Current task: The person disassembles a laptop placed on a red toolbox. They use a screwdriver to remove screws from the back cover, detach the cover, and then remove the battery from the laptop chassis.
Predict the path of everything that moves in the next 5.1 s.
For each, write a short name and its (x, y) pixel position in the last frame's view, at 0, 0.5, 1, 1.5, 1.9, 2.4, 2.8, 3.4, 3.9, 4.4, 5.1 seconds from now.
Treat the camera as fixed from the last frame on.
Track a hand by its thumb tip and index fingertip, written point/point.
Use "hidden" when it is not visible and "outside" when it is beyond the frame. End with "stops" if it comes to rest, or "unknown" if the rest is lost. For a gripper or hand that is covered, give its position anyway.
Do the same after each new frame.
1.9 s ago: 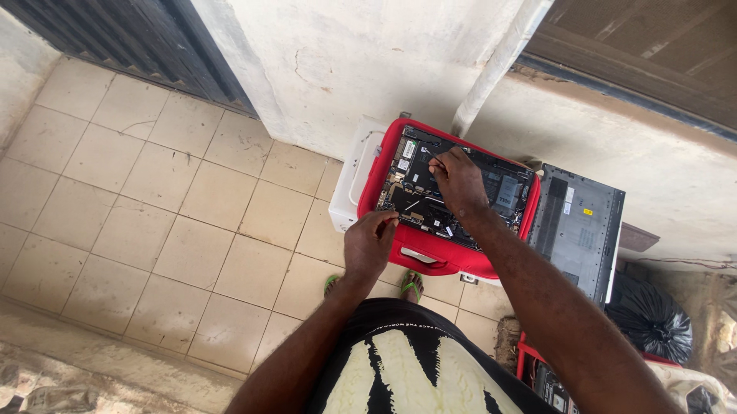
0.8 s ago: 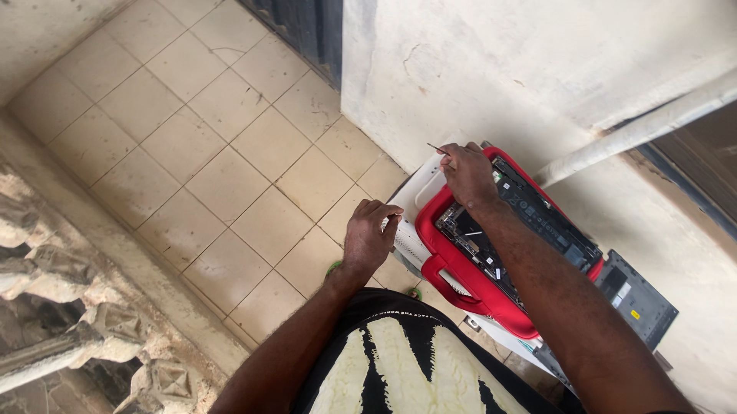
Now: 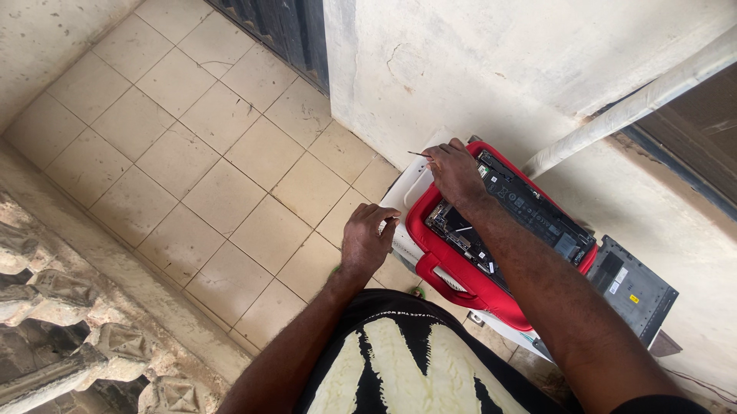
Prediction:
small thin screwdriver: (421, 155) (560, 174) (587, 238) (549, 239) (550, 237) (564, 228) (576, 210) (552, 183) (604, 220) (602, 237) (584, 259)
left hand: (396, 222)/(396, 215) (434, 223)/(436, 217) (470, 201)/(475, 196) (428, 167)/(435, 157) (428, 168)/(433, 162) (515, 231)/(521, 213) (525, 270)/(542, 227) (521, 264)/(539, 224) (520, 257)/(528, 219) (496, 241)/(522, 220) (483, 221)/(514, 216)
right hand: (426, 167)/(426, 154) (544, 176)/(535, 174) (589, 254)/(584, 247) (559, 252)/(555, 247) (558, 249)/(556, 244) (567, 236)/(570, 231) (585, 206)/(589, 211) (560, 179)/(565, 184) (613, 221)/(614, 224) (615, 243)/(616, 245) (594, 275)/(596, 272)

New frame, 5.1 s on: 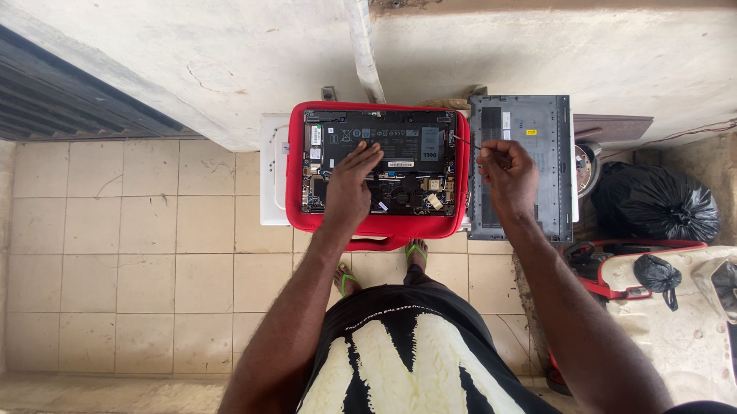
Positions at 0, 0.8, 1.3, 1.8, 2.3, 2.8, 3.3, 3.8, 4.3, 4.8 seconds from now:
small thin screwdriver: (469, 144) (459, 165) (445, 160) (472, 144) (476, 150) (477, 142) (483, 132) (470, 127) (471, 122) (458, 126)
left hand: (363, 177)/(382, 155) (394, 191)/(387, 168) (359, 183)/(337, 164) (333, 181)/(325, 155) (336, 181)/(327, 153) (336, 181)/(326, 153) (334, 181)/(326, 153) (334, 182)/(325, 154) (327, 181)/(328, 164) (325, 183)/(331, 172)
right hand: (484, 152)/(486, 148) (471, 179)/(468, 171) (458, 175)/(450, 168) (469, 166)/(460, 152) (463, 160)/(457, 152) (461, 151)/(451, 149) (459, 142)/(457, 145) (438, 142)/(444, 140) (442, 143)/(445, 139) (444, 144)/(454, 130)

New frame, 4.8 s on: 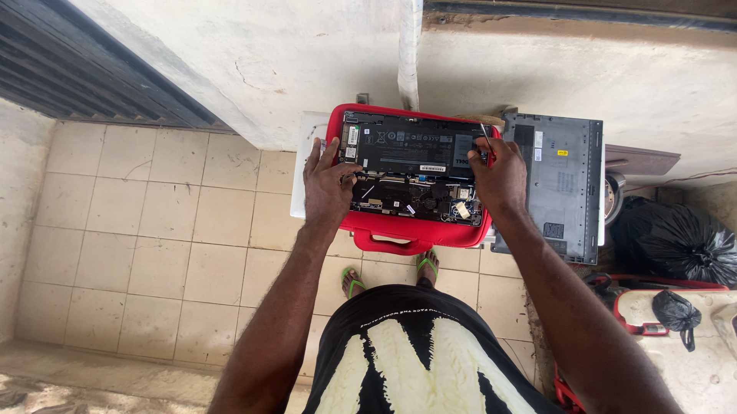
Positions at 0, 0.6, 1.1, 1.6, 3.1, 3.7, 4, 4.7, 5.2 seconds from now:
small thin screwdriver: (487, 138) (369, 162) (356, 163) (356, 164) (358, 156) (353, 167) (354, 165) stops
left hand: (352, 181)/(359, 171) (338, 177)/(337, 167) (325, 186)/(323, 179) (321, 189)/(320, 182) (351, 175)/(351, 173) (339, 173)/(340, 173) (336, 190)/(333, 187) (344, 199)/(343, 185) (344, 200)/(342, 184)
right hand: (472, 154)/(482, 141) (373, 167)/(365, 162) (364, 175)/(349, 165) (358, 177)/(357, 168) (360, 164)/(368, 165) (355, 180)/(356, 169) stops

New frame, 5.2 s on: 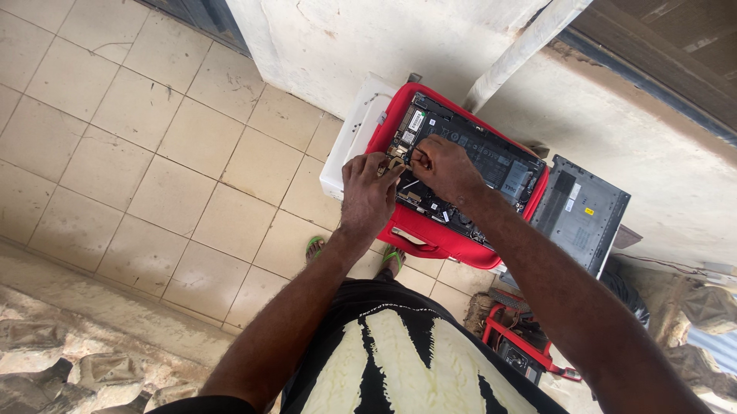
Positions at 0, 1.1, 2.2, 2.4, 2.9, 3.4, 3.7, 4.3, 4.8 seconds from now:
small thin screwdriver: (420, 155) (450, 130) (435, 142) (449, 136) (459, 141) (459, 143) (461, 144) (460, 146) (550, 194)
left hand: (393, 183)/(400, 168) (388, 184)/(393, 169) (389, 184)/(393, 174) (385, 183)/(389, 175) (383, 178)/(387, 170) (409, 178)/(404, 160) (416, 177)/(414, 166) (431, 161)/(427, 154) (405, 154)/(411, 147)
right hand: (412, 166)/(418, 162) (435, 151)/(433, 149) (419, 154)/(425, 153) (431, 155)/(435, 154) (442, 158)/(444, 158) (443, 159)/(446, 161) (443, 160)/(446, 160) (446, 159)/(446, 154) (548, 201)/(541, 190)

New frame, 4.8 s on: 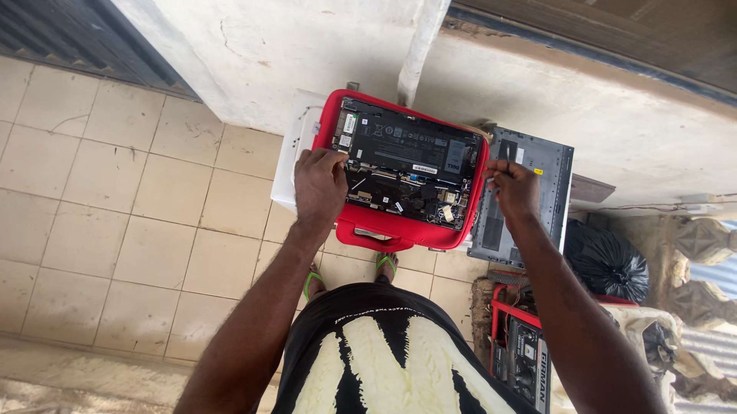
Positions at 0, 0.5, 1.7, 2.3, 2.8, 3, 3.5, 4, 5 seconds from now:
black Dell laptop battery: (410, 145) (410, 145) (422, 145) (472, 127) (444, 180) (429, 181) (370, 138) (370, 127) (417, 172)
small thin screwdriver: (495, 168) (488, 174) hidden (559, 161) (495, 266) (471, 280) (506, 216) (454, 207) (522, 192)
left hand: (341, 165)/(345, 157) (343, 167)/(361, 153) (343, 158)/(356, 149) (363, 106)/(389, 132) (394, 134)/(395, 136) (396, 141)/(391, 136) (334, 124)/(326, 117) (329, 131)/(325, 122) (363, 142)/(380, 131)
right hand: (495, 176)/(486, 166) (477, 178)/(476, 170) (469, 161)/(471, 156) (525, 160)/(538, 160) (476, 228)/(472, 217) (459, 249)/(449, 237) (497, 219)/(504, 207) (466, 203)/(445, 199) (486, 189)/(495, 170)

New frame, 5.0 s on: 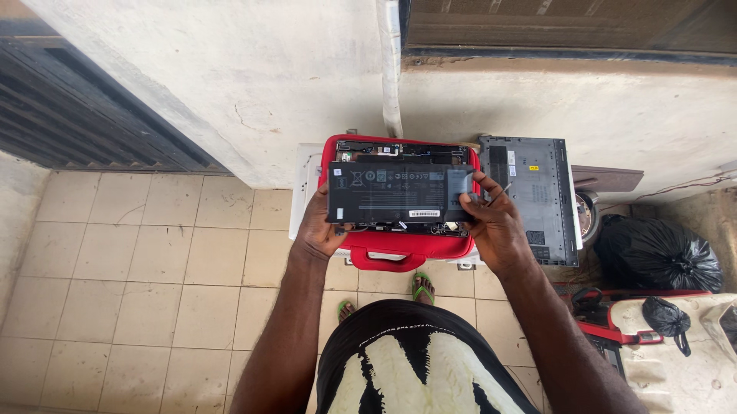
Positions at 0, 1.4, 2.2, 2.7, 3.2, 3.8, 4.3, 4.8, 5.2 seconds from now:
black Dell laptop battery: (401, 193) (434, 201) (417, 195) (416, 204) (429, 220) (485, 212) (510, 202) (578, 235) (638, 264)
small thin screwdriver: (502, 193) (518, 211) hidden hidden hidden hidden hidden hidden hidden
left hand: (342, 177)/(358, 165) (361, 211)/(362, 199) (332, 182)/(333, 173) (346, 190)/(350, 188) (368, 205)/(370, 205) (429, 205)/(429, 205) (441, 176)/(449, 182) (397, 182)/(402, 180) (416, 185)/(421, 186)
right hand: (467, 197)/(474, 177) (493, 211)/(495, 209) (496, 216)/(492, 203) (490, 200)/(485, 204) (479, 219)/(478, 225) (533, 220)/(530, 214) (567, 220)/(561, 216) (723, 334)/(718, 326) (621, 309)/(621, 301)

